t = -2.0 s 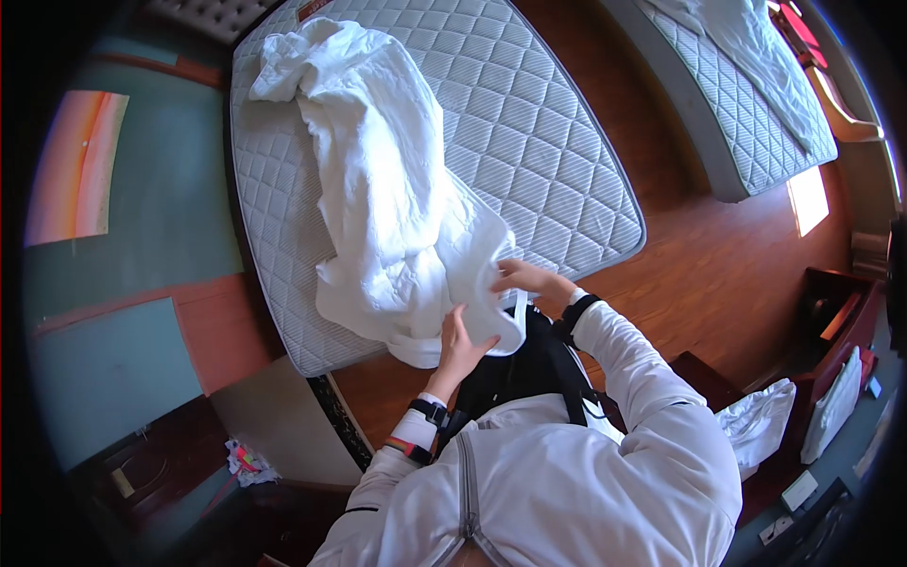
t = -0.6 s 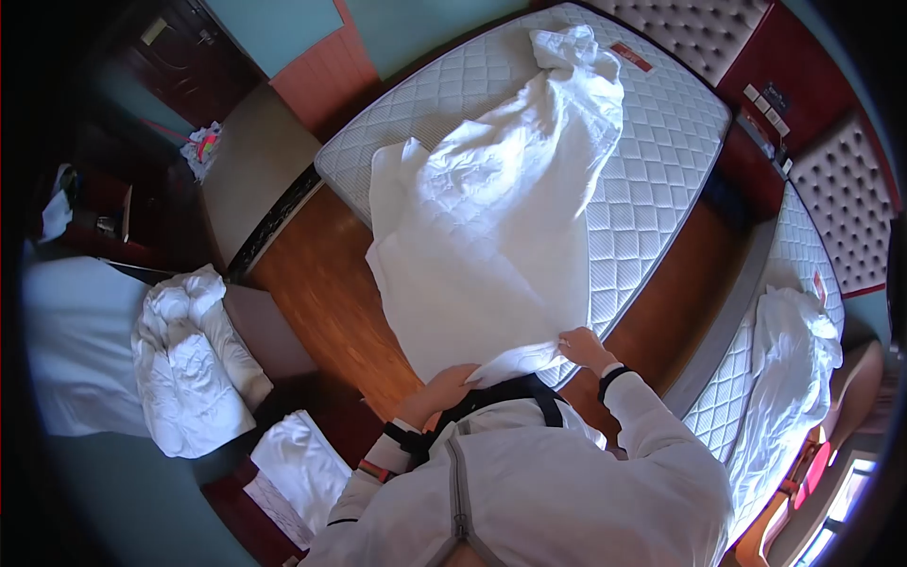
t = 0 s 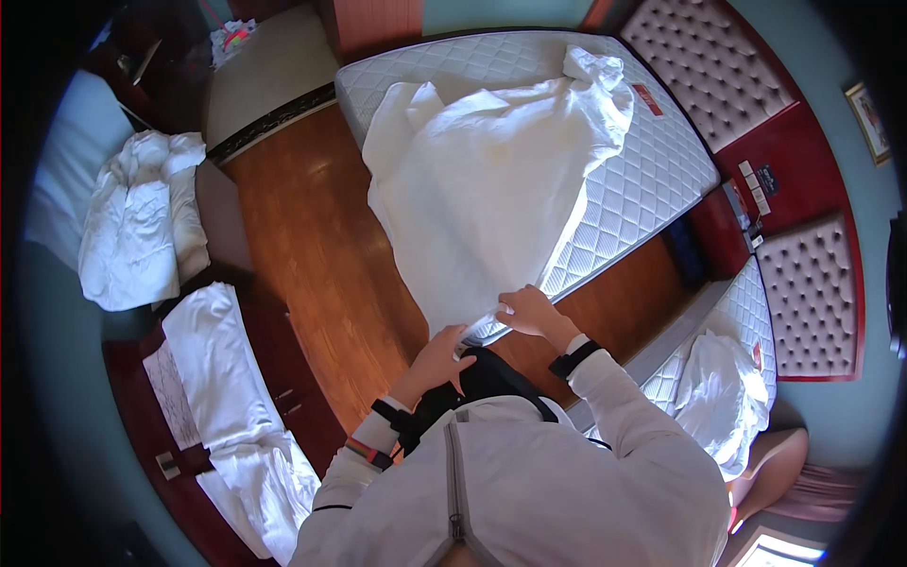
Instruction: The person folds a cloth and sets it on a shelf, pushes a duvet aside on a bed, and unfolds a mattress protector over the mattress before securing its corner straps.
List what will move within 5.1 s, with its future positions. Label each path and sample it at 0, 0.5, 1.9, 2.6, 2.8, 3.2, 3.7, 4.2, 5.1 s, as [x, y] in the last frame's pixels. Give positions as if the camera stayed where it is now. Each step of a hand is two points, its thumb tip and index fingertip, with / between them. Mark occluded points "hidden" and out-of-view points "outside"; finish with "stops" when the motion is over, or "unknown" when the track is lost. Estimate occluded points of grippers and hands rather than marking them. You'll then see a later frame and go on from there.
white quilted mattress protector: [482, 177] [568, 165] [632, 190] [650, 171] [679, 164] [667, 136] [693, 128] [708, 134] [714, 135]
left hand: [474, 360]/[466, 330] [539, 310]/[540, 304] [649, 295]/[644, 289] [662, 289]/[654, 273] [700, 247]/[696, 227] [693, 219]/[689, 214] [710, 192]/[709, 175] [725, 188]/[727, 183] [730, 169]/[731, 165]
right hand: [501, 317]/[505, 308] [555, 312]/[553, 298] [655, 292]/[654, 286] [671, 237]/[670, 234] [691, 239]/[690, 232] [685, 213]/[685, 208] [707, 190]/[705, 188] [713, 187]/[712, 176] [731, 173]/[724, 177]

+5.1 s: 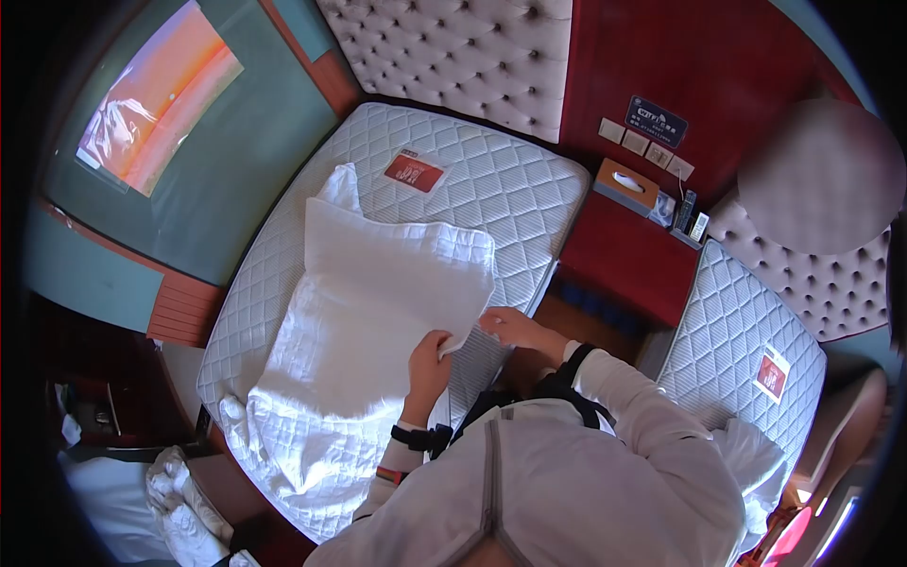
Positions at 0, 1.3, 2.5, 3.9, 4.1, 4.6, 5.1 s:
white quilted mattress protector: [371, 323] [435, 223] [307, 458] stops
left hand: [446, 348]/[447, 336] [528, 238]/[525, 237] [593, 515]/[596, 511] outside outside outside outside
right hand: [479, 323]/[481, 325] [587, 105]/[583, 103] [481, 405]/[483, 401] [323, 540]/[327, 537] [316, 529]/[321, 526] [315, 535]/[321, 534] [271, 523]/[274, 522]

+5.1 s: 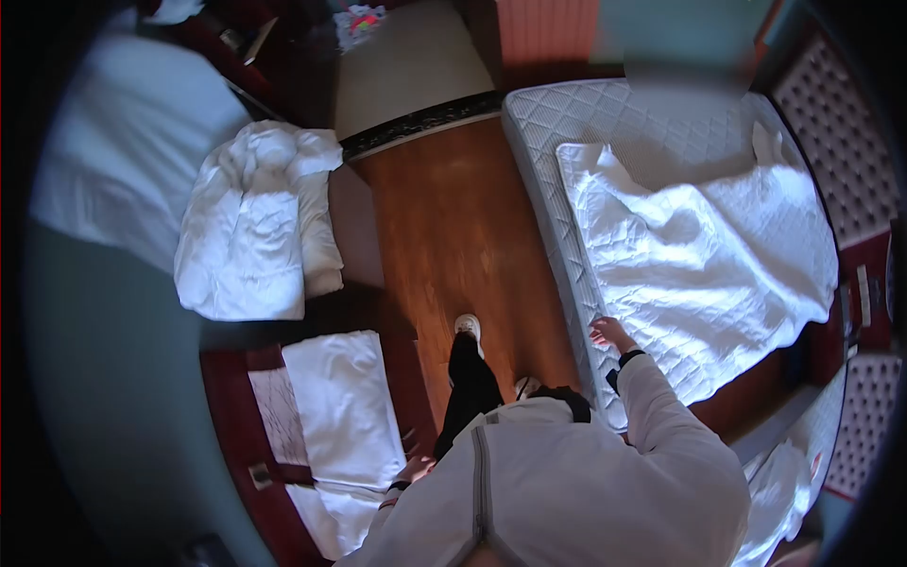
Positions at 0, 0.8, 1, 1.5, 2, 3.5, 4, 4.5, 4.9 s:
white quilted mattress protector: [701, 269] [701, 269] [701, 269] [701, 269] [701, 269] [701, 269] [701, 269] [701, 269] [715, 251]
large quilted mattress: [680, 234] [680, 234] [680, 234] [680, 234] [638, 246] [626, 237] [635, 232] [691, 204] [691, 204]
left hand: [439, 461]/[440, 458] [509, 190]/[506, 196] [536, 194]/[535, 203] [535, 228]/[539, 239] [535, 234]/[537, 244] [524, 240]/[526, 249] [527, 235]/[528, 244] [530, 181]/[528, 189] [570, 165]/[570, 164]
right hand: [592, 325]/[589, 325] [574, 332]/[569, 332] [582, 328]/[579, 322] unknown

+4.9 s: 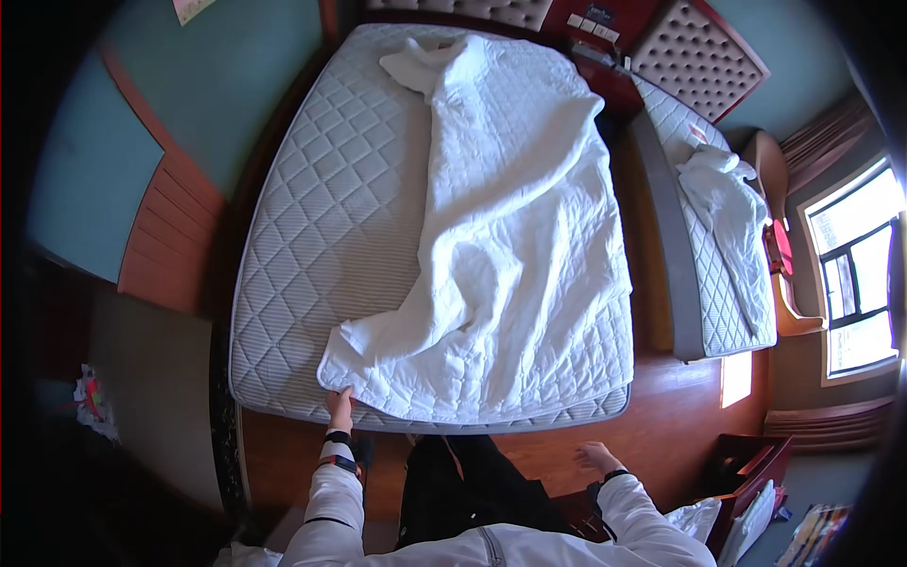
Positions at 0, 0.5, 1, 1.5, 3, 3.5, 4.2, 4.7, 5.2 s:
white quilted mattress protector: [510, 234] [517, 198] [507, 210] [504, 235] [417, 308] [403, 242] [438, 241] [458, 270] [448, 265]
left hand: [351, 386]/[347, 382] [417, 439]/[413, 425] [410, 451]/[414, 422] [362, 395]/[378, 367] [200, 409]/[203, 402] [180, 392]/[187, 383] [217, 350]/[223, 350] [234, 323]/[240, 308] [208, 334]/[218, 323]
right hand: [581, 444]/[576, 447] [439, 350]/[443, 362] [380, 416]/[390, 418] [372, 447]/[360, 435] [215, 463]/[218, 446] [184, 391]/[194, 383] [186, 412]/[193, 406] [250, 444]/[259, 436] [217, 331]/[237, 316]

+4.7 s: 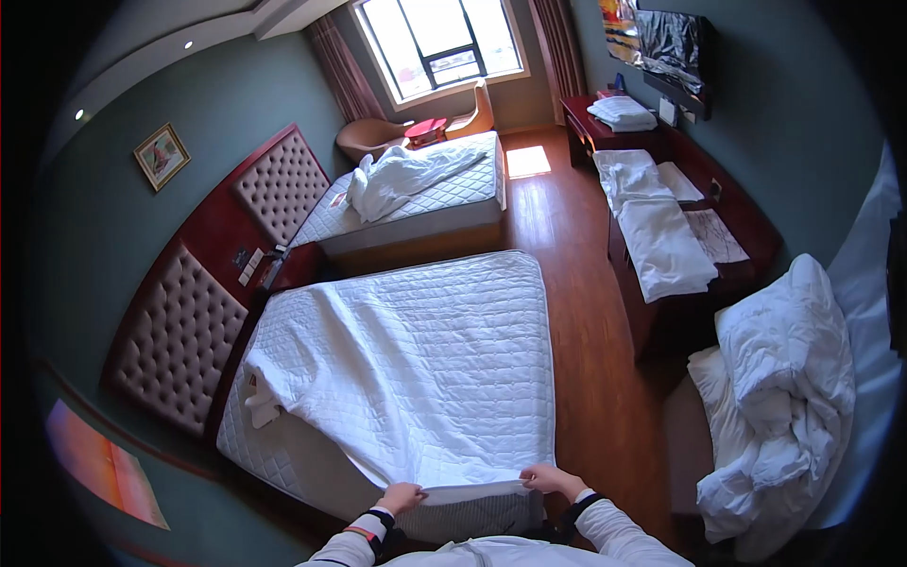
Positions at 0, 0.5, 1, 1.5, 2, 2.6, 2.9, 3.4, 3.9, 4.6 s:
white quilted mattress protector: [411, 361] [393, 366] [358, 370] [352, 394] [358, 395] [344, 388] [312, 396] [296, 401] [310, 399] [302, 399]
left hand: [427, 496]/[418, 495] [426, 503]/[421, 499] [388, 494]/[388, 485] [349, 514]/[341, 514] [355, 479]/[355, 474] [337, 470]/[337, 463] [305, 468]/[304, 468] [299, 483]/[297, 479] [295, 468]/[294, 465] [277, 461]/[279, 459]
right hand: [525, 485]/[519, 481] [431, 507]/[421, 492] [418, 502]/[424, 493] [420, 513]/[429, 506] [369, 495]/[368, 482] [368, 482]/[374, 479] [349, 483]/[357, 482] [302, 483]/[299, 469] [305, 478]/[308, 472] [295, 473]/[297, 466]

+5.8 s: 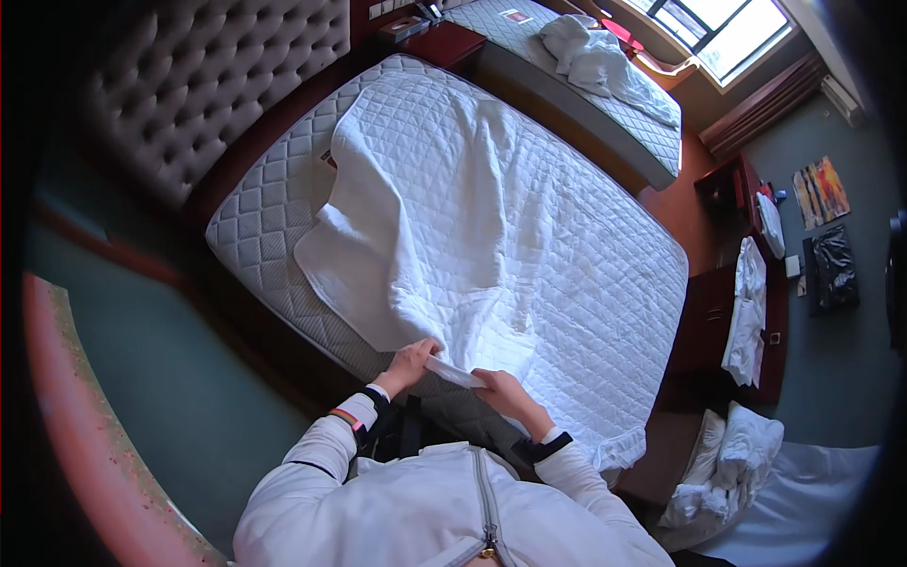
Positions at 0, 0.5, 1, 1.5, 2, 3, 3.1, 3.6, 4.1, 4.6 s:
white quilted mattress protector: [496, 255] [486, 263] [500, 276] [473, 243] [371, 177] [394, 190] [377, 188] [328, 150] [314, 143] [316, 149]
left hand: [432, 361]/[433, 351] [355, 334]/[359, 327] [401, 361]/[401, 353] [331, 322]/[329, 313] [241, 236]/[237, 230] [231, 236]/[233, 220] [226, 234]/[231, 216] [259, 240]/[258, 222] [271, 261]/[273, 256] [204, 228]/[206, 225]
right hand: [476, 392]/[472, 377] [504, 413]/[508, 396] [409, 369]/[401, 341] [437, 357]/[424, 343] [330, 330]/[338, 282] [321, 310]/[320, 288] [305, 294]/[305, 263] [272, 228]/[259, 212] [207, 206]/[201, 198] [224, 252]/[229, 243]

